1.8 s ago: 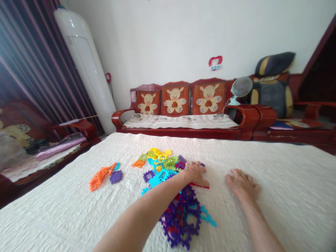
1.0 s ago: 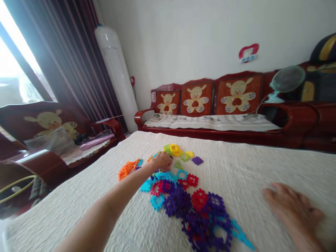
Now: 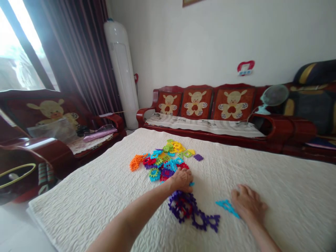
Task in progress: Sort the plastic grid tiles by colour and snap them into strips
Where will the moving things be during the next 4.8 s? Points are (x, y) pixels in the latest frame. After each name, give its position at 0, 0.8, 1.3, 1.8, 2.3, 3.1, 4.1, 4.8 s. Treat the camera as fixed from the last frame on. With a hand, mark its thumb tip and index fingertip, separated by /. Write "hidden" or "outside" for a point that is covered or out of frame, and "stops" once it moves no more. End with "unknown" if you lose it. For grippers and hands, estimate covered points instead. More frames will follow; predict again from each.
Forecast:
pile of colourful plastic grid tiles: (168, 172) (150, 164) (149, 164) (149, 163) (146, 162) (147, 163) (142, 163) (138, 164)
light blue triangle tile: (227, 206) (227, 206) (218, 208) (168, 177) (164, 167) hidden hidden hidden
solid purple square tile: (198, 157) (198, 157) (198, 157) (198, 157) (198, 157) (191, 160) hidden hidden
left hand: (192, 189)/(190, 183) (189, 179)/(192, 173) (216, 215)/(216, 208) (168, 184)/(170, 179) (161, 175)/(163, 173) (190, 161)/(189, 157) (179, 151)/(177, 147) (176, 145)/(173, 143)
right hand: (238, 189)/(238, 185) (246, 197)/(240, 189) (250, 204)/(245, 195) (250, 206)/(246, 199) (242, 188)/(239, 183) (224, 179)/(224, 176) stops

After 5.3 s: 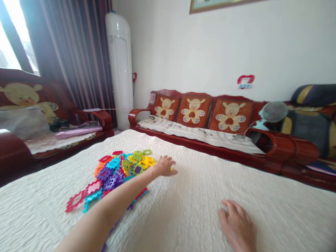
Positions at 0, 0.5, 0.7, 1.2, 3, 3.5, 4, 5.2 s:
pile of colourful plastic grid tiles: (116, 176) (117, 180) (118, 181) (114, 183) hidden (128, 181) (134, 183) (172, 210)
small yellow tile: (171, 169) (151, 158) hidden hidden hidden hidden hidden hidden
left hand: (172, 167)/(170, 165) (147, 166)/(150, 167) (136, 170)/(142, 165) (102, 246)/(114, 208) unknown
right hand: (226, 209)/(224, 203) (225, 208)/(224, 202) (225, 208)/(223, 201) (238, 231)/(235, 218) (242, 240)/(240, 227) (242, 242)/(241, 228) (242, 242)/(239, 228) (253, 242)/(244, 230)

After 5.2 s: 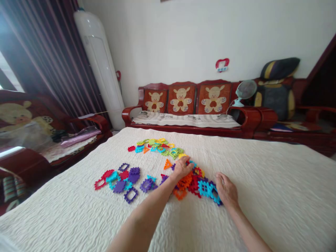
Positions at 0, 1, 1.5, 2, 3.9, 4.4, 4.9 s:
left hand: (191, 164)/(191, 158) (137, 161)/(137, 162) (136, 160)/(138, 161) (139, 157)/(143, 160) unknown
right hand: (218, 176)/(216, 174) (216, 177)/(215, 177) (216, 177)/(214, 177) (216, 177)/(214, 177) (213, 161)/(213, 164) stops

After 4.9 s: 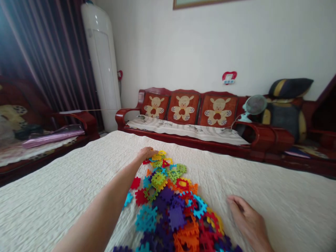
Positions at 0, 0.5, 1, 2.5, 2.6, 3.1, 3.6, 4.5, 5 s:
pile of colourful plastic grid tiles: (168, 204) (170, 217) (174, 222) (173, 191) (174, 193) (177, 195) (176, 193) (174, 190) (172, 192)
purple square frame tile: (122, 250) (122, 250) (122, 250) (122, 250) (122, 250) outside hidden hidden hidden
left hand: (158, 152)/(153, 151) (181, 170)/(180, 162) outside (213, 217)/(211, 202) (206, 209)/(207, 190) outside (181, 232)/(173, 228) (201, 197)/(199, 191) (190, 188)/(190, 182)

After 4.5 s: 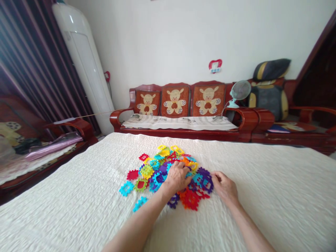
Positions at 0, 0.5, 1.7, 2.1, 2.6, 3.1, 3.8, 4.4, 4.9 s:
purple tile with rounded opening: (206, 182) (206, 182) (211, 184) (229, 177) stops
narrow purple triangle tile: hidden hidden (210, 178) (223, 169) (240, 171) (241, 173) (248, 175) stops
left hand: (189, 176)/(188, 172) (180, 171)/(181, 166) (188, 177)/(188, 179) (188, 177)/(189, 178) stops
right hand: (213, 176)/(210, 175) (213, 176)/(210, 175) (211, 181)/(207, 177) (231, 173)/(226, 170) (251, 176)/(242, 167) (239, 174)/(238, 171) (252, 183)/(240, 171) (251, 181)/(244, 173) (251, 181)/(248, 172)

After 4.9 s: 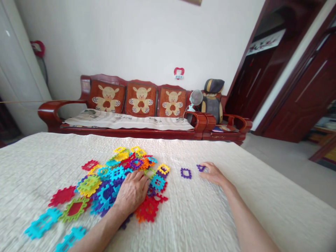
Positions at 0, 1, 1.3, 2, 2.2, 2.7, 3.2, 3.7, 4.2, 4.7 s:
narrow purple triangle tile: (201, 167) (199, 155) stops
purple triangle tile: hidden hidden hidden hidden hidden (152, 191) (178, 159) (180, 153) (182, 159) (185, 158)
left hand: (148, 181)/(150, 180) (153, 183)/(149, 186) (127, 168)/(131, 165) (125, 172)/(129, 170) (125, 172)/(129, 170) (126, 169)/(130, 168) (142, 176)/(146, 176) stops
right hand: (202, 173)/(200, 166) (184, 153)/(183, 149) (153, 170)/(150, 161) (149, 181)/(145, 172) (156, 178)/(153, 176) (155, 194)/(149, 192) (181, 156)/(177, 156) (183, 156)/(180, 154) (186, 158)/(184, 159) (185, 157)/(184, 158)

